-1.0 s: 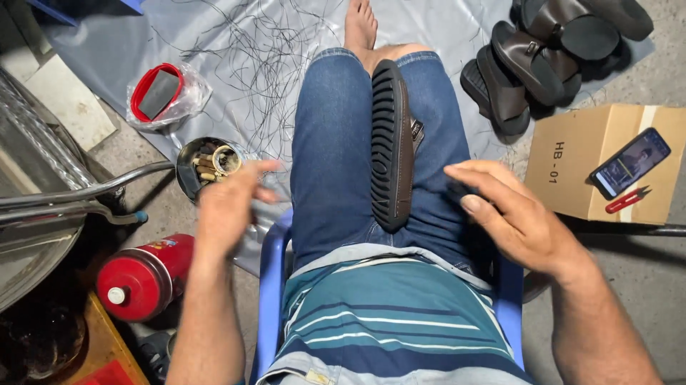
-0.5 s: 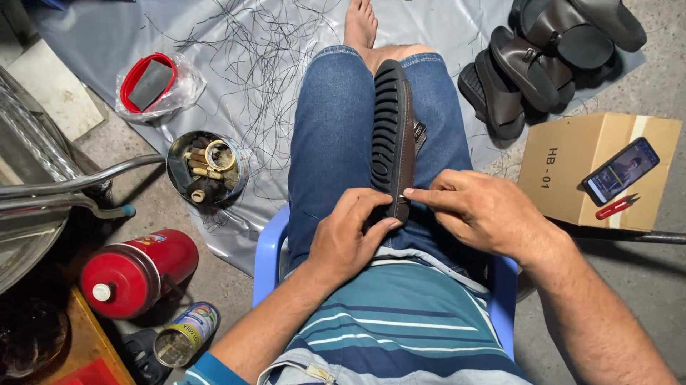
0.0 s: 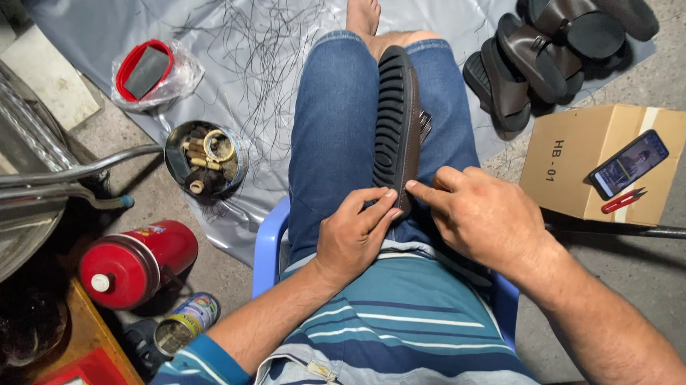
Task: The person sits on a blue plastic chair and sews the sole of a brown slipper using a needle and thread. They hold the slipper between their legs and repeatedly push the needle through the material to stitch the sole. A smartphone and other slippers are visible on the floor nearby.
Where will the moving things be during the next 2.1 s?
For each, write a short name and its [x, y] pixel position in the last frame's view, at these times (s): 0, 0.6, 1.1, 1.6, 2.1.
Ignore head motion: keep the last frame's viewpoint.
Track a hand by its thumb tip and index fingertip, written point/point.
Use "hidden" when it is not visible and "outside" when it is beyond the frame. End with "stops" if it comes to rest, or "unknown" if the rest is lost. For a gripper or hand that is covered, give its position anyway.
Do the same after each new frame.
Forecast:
left hand: [396, 211]/[396, 192] [384, 209]/[395, 193] [386, 205]/[397, 194] [400, 207]/[411, 170] [410, 180]/[415, 177]
right hand: [437, 205]/[410, 190] [415, 194]/[409, 184] [420, 203]/[409, 182] [505, 199]/[471, 165] [433, 187]/[431, 185]

